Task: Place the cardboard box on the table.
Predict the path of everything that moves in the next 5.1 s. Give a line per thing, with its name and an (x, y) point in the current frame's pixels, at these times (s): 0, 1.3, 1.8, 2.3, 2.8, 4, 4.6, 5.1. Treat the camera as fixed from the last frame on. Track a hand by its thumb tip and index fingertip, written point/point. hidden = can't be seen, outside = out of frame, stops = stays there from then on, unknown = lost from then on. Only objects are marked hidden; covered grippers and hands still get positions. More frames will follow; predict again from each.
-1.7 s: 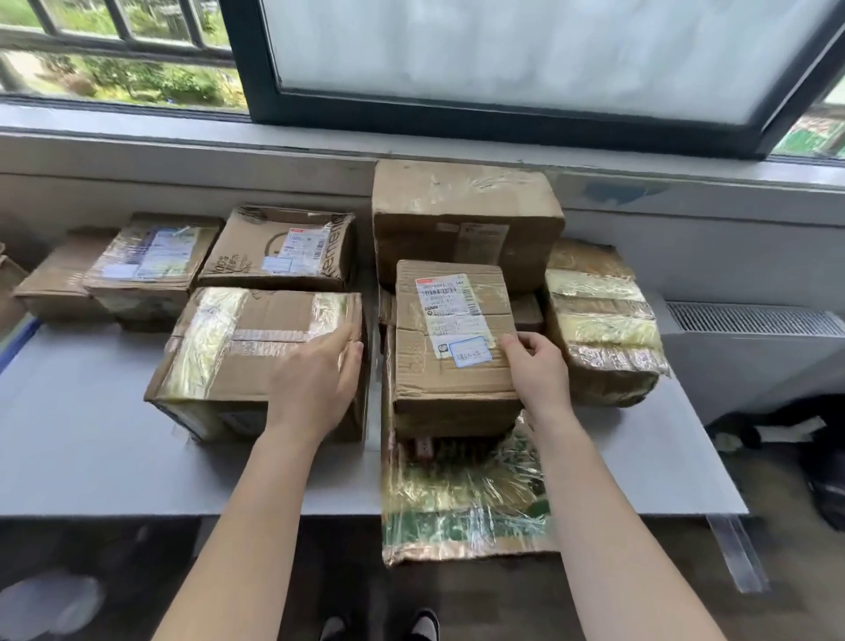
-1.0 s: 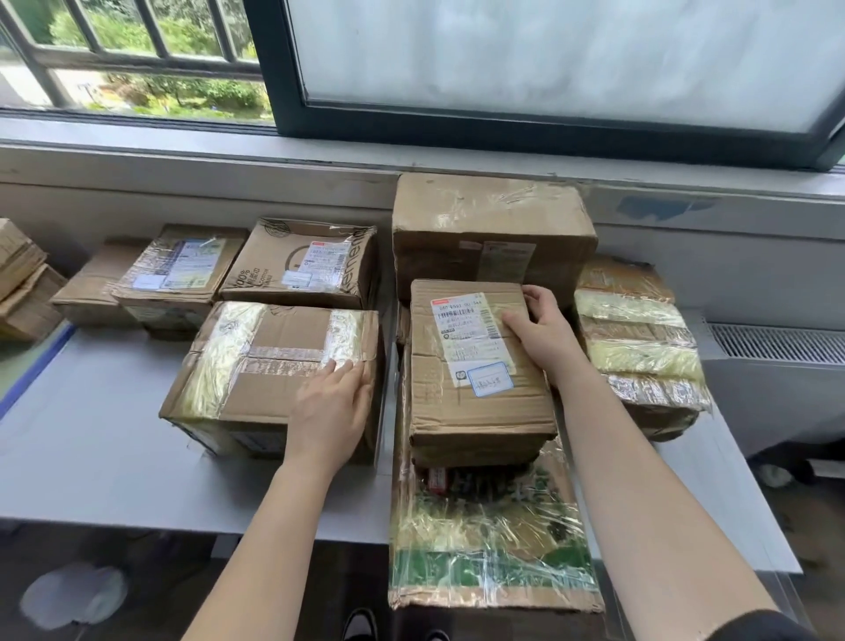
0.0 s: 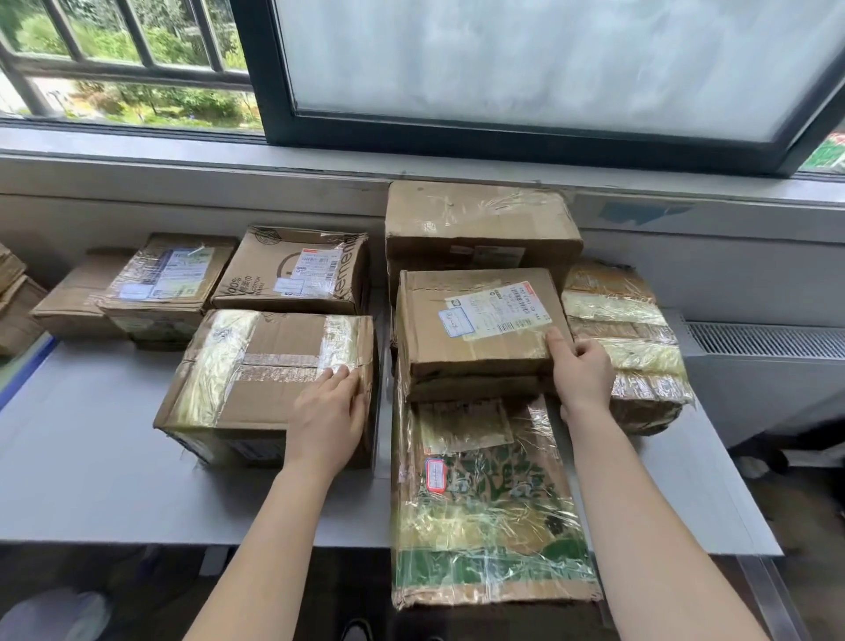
brown box with red-marked shipping label: (481, 328) (460, 321) stops
left hand: (358, 399)/(353, 376) (273, 382)/(269, 365) (43, 443)/(44, 419) outside outside outside outside outside
right hand: (552, 327)/(559, 355) (488, 306)/(484, 294) (231, 349)/(230, 333) outside outside outside outside outside

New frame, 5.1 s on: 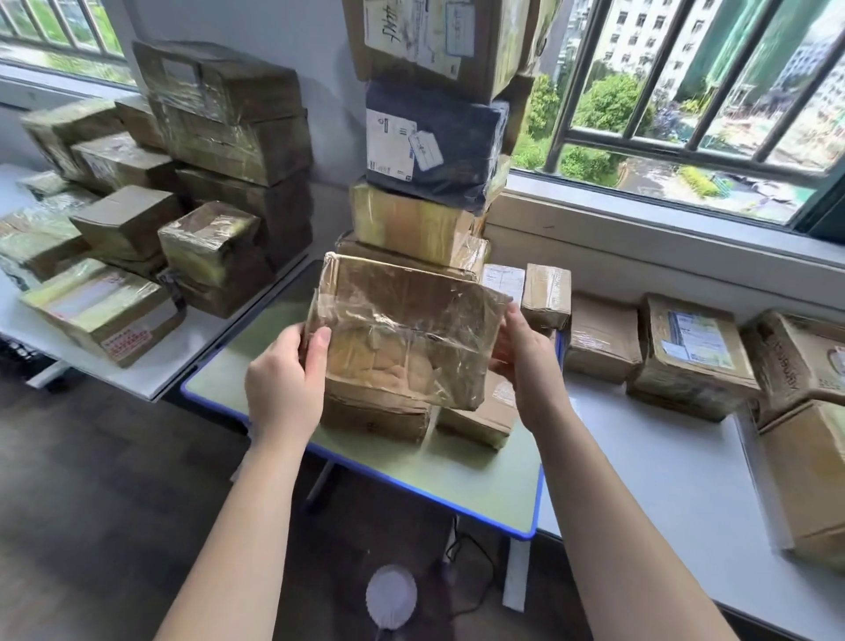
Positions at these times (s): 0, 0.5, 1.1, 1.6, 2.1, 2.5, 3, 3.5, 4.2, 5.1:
yellow-taped box with red sticker: (407, 333) (430, 346) (442, 376) (463, 397) (479, 392) (525, 351) (780, 445) outside outside outside
left hand: (318, 328)/(314, 342) (360, 307)/(351, 343) (377, 302)/(339, 348) (414, 324)/(388, 291) (438, 326)/(407, 353) (458, 312)/(446, 358) (710, 394)/(675, 421) outside outside outside
right hand: (499, 303)/(472, 328) (498, 337)/(492, 327) (533, 328)/(517, 342) (534, 332)/(534, 359) (549, 336)/(558, 312) (602, 355)/(581, 373) outside outside outside outside

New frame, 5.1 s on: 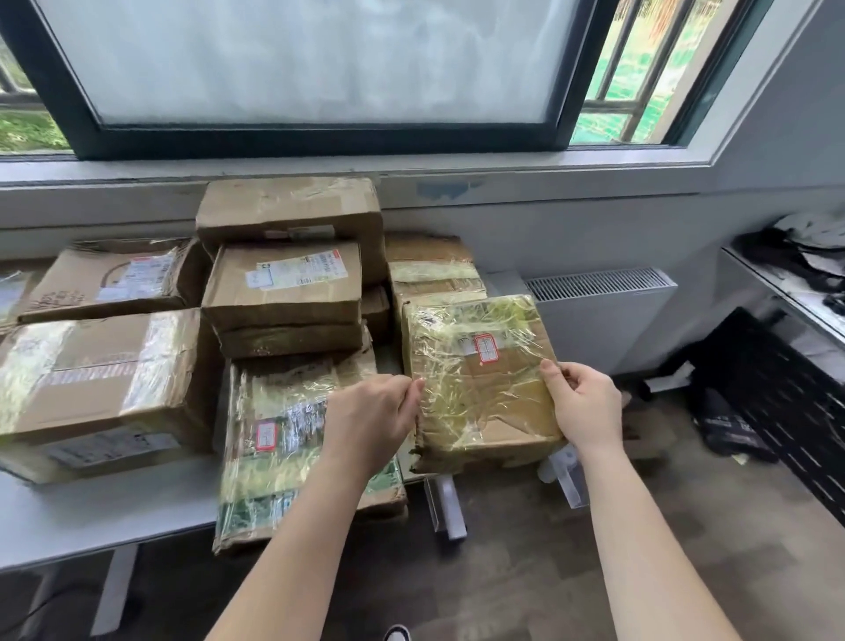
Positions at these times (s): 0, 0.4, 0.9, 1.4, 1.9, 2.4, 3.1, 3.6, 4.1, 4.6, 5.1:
yellow-taped box with red sticker: (481, 382) (497, 384) (498, 406) (483, 411) (476, 405) (478, 404) (478, 404) hidden hidden hidden hidden
left hand: (418, 378)/(404, 408) (414, 399)/(404, 418) (389, 447)/(382, 419) (389, 445)/(372, 419) (391, 445)/(372, 423) (382, 449)/(370, 431) (18, 575)/(33, 611) outside outside outside outside
right hand: (548, 361)/(542, 374) (559, 363)/(553, 371) (556, 379)/(549, 388) (535, 388)/(530, 402) (527, 384)/(525, 399) (515, 376)/(514, 363) (185, 455)/(179, 441) outside outside outside outside

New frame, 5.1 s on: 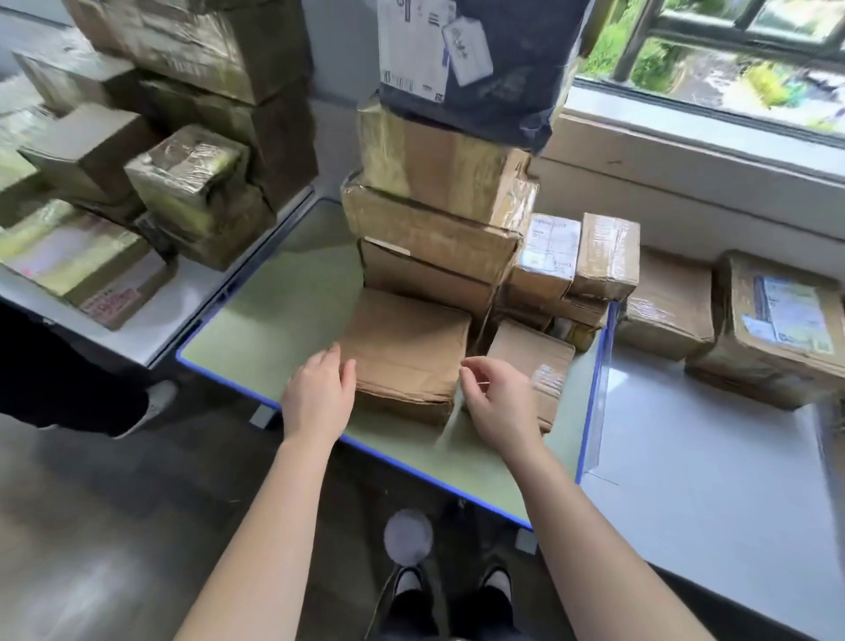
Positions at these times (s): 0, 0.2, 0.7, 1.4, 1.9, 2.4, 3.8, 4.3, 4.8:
flat brown box with yellow-marked label: (404, 354) (404, 354) (395, 353) (375, 329) (396, 335) (406, 374) (481, 360) (724, 426) outside
left hand: (348, 361)/(331, 349) (347, 354)/(328, 357) (329, 352)/(320, 372) (307, 347)/(297, 331) (312, 318)/(307, 331) (328, 316)/(317, 348) (419, 346)/(394, 384) (693, 422)/(642, 379) outside
right hand: (464, 369)/(461, 364) (468, 367)/(463, 364) (466, 365)/(461, 361) (446, 331)/(445, 324) (453, 345)/(471, 319) (491, 344)/(489, 328) (564, 377)/(546, 397) outside/(832, 519) outside

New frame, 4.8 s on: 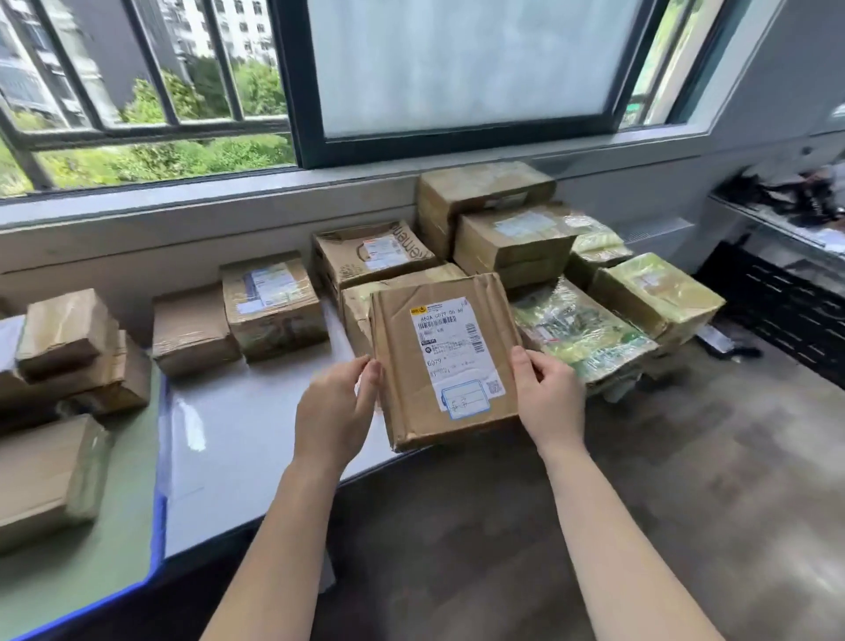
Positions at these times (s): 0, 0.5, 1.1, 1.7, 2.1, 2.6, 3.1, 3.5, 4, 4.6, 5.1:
flat brown box with yellow-marked label: (446, 358) (592, 322) (653, 272) (652, 218) (606, 209) (592, 206) (575, 197) (580, 193) stops
left hand: (375, 364)/(378, 364) (520, 325)/(508, 323) (580, 299)/(561, 305) (598, 295)/(574, 300) (583, 292)/(565, 295) (584, 291)/(564, 291) (583, 293)/(562, 289) (585, 291)/(564, 288) (582, 292)/(562, 288) (605, 285)/(587, 293) (617, 341)/(592, 352)
right hand: (518, 347)/(509, 374) (654, 317)/(642, 326) (702, 270)/(688, 280) (684, 212)/(672, 227) (632, 198)/(622, 212) (616, 199)/(609, 204) (599, 191)/(592, 196) (603, 194)/(600, 198) (604, 190)/(596, 199) (628, 232)/(620, 232) (618, 297)/(603, 295)

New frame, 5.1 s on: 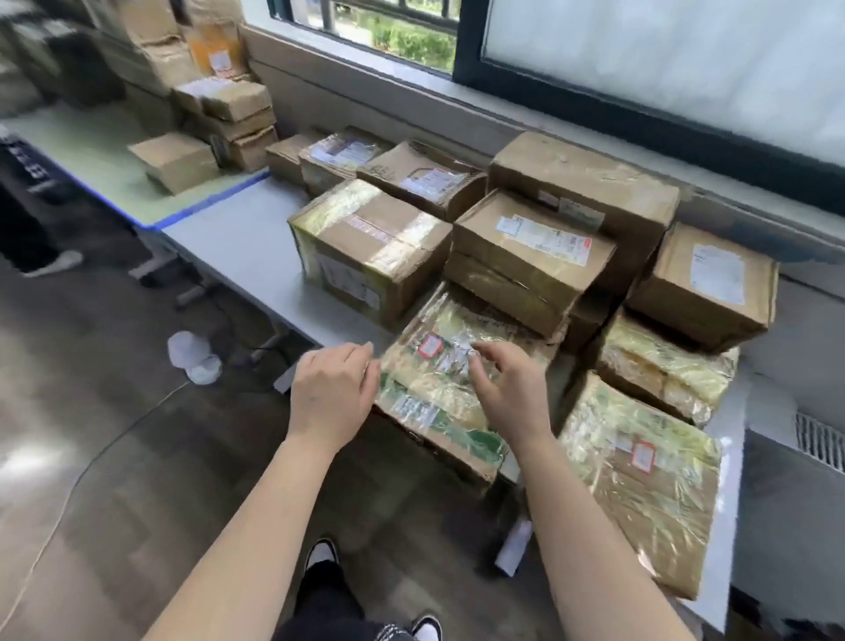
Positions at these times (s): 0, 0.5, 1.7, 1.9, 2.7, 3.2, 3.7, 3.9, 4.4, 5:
left hand: (372, 364)/(366, 358) (91, 329)/(94, 313) outside (4, 103)/(15, 97) outside outside outside outside outside outside
right hand: (472, 359)/(472, 347) (182, 305)/(185, 297) (61, 141)/(70, 141) (65, 107)/(75, 106) outside outside outside outside outside outside

